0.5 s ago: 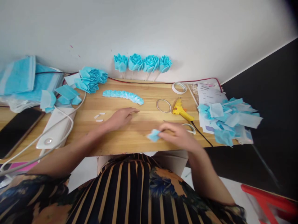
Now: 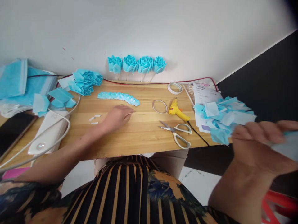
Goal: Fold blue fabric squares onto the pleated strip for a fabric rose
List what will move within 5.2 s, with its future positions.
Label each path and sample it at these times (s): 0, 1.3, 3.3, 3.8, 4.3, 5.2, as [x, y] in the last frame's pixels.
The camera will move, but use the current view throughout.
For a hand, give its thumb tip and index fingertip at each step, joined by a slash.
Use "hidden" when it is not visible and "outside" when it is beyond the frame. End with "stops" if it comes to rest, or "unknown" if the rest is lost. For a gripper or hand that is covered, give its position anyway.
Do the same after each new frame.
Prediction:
blue and white fabric square: [286, 146] [177, 127] [152, 127] [147, 125] [144, 122] [135, 109]
left hand: [130, 113]/[136, 112] [122, 143]/[125, 132] [74, 170]/[81, 169] [52, 169]/[63, 176] unknown
right hand: outside/[269, 128] [177, 124]/[175, 127] [151, 123]/[152, 126] [147, 121]/[147, 125] [143, 119]/[143, 123] [176, 130]/[174, 123]

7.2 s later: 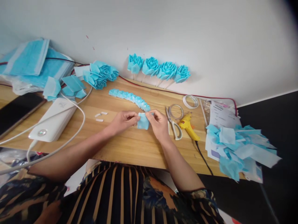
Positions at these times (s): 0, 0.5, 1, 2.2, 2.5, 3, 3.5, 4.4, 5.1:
left hand: [141, 118]/[135, 124] [138, 114]/[134, 124] [139, 116]/[138, 120] [139, 117]/[138, 121] [139, 116]/[139, 119] [139, 114]/[138, 118] [139, 115]/[136, 118] [134, 107]/[140, 108] [140, 118]/[138, 121]
right hand: [146, 112]/[147, 118] [150, 110]/[149, 116] [152, 110]/[146, 110] [144, 116]/[144, 113] [150, 112]/[149, 101] [144, 113]/[145, 116] [145, 113]/[145, 118] [149, 110]/[150, 118] [153, 108]/[154, 117]

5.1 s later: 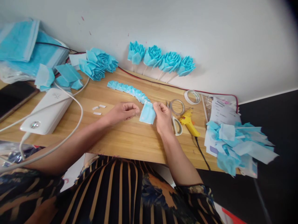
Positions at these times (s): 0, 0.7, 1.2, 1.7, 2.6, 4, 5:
blue and white fabric square: [148, 113] [152, 111] [148, 114] [158, 108] [155, 110] [151, 111] [151, 112]
left hand: [140, 112]/[137, 115] [97, 107]/[94, 109] [142, 120]/[139, 120] [108, 117]/[110, 109] [83, 115]/[89, 104] [100, 105]/[101, 93] [132, 107]/[133, 93]
right hand: [155, 102]/[154, 111] [158, 100]/[158, 109] [155, 102]/[155, 110] [168, 97]/[165, 106] [164, 98]/[163, 107] [158, 100]/[159, 110] [159, 99]/[159, 110]

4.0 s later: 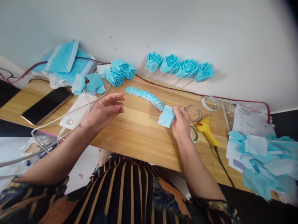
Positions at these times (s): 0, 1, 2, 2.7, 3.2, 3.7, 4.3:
blue and white fabric square: [166, 116] [166, 116] [159, 126] [149, 124] [149, 124] [149, 124] [157, 116]
left hand: [121, 108]/[123, 98] [149, 112]/[150, 99] [155, 116]/[158, 110] [146, 104]/[147, 99] [142, 98]/[142, 94] [146, 110]/[143, 113] [158, 113]/[156, 113]
right hand: [175, 105]/[174, 115] [176, 104]/[174, 115] [165, 113]/[167, 122] [161, 119]/[160, 130] [130, 189]/[130, 186] [147, 164]/[143, 157] [175, 137]/[185, 109]

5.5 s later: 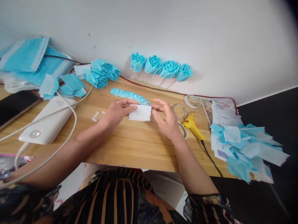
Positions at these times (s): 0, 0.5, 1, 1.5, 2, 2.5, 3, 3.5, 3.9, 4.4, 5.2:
blue and white fabric square: [140, 113] [140, 110] [143, 109] [141, 109] [149, 105] [146, 111] [150, 122] [141, 107] [144, 110] [143, 107] [143, 106]
left hand: [140, 106]/[139, 105] [139, 104]/[137, 103] [144, 109]/[143, 99] [140, 114]/[141, 96] [147, 115]/[148, 103] [144, 113]/[144, 117] [150, 124]/[145, 128] [141, 108]/[142, 111] [144, 110]/[144, 114] [145, 111]/[146, 115] [144, 111]/[139, 117]
right hand: [153, 112]/[151, 101] [148, 116]/[147, 114] [150, 113]/[150, 114] [148, 114]/[151, 105] [150, 111]/[156, 95] [151, 112]/[150, 98] [146, 118]/[144, 105] [152, 118]/[145, 103] [147, 118]/[141, 119] [148, 113]/[148, 113] [147, 114]/[149, 103]

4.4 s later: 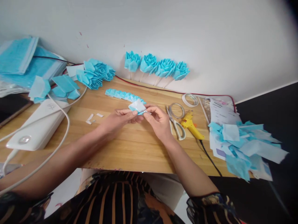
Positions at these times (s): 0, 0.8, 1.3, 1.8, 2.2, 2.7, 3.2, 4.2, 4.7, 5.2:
blue and white fabric square: [138, 108] [138, 107] [142, 113] [142, 113] [140, 120] [139, 119] stops
left hand: [140, 112]/[142, 116] [139, 112]/[134, 119] [138, 115]/[134, 119] [139, 115]/[135, 122] [139, 116]/[134, 124] [139, 114]/[135, 123] [138, 110]/[133, 120] [139, 114]/[133, 121] [138, 113]/[132, 121] [140, 116]/[135, 121]
right hand: [144, 114]/[144, 114] [143, 115]/[145, 103] [140, 119]/[141, 102] [141, 116]/[140, 110] [144, 116]/[143, 115] [145, 117]/[140, 118] [144, 112]/[140, 114] [141, 115]/[143, 119] [140, 116]/[140, 122] [139, 119]/[144, 124]

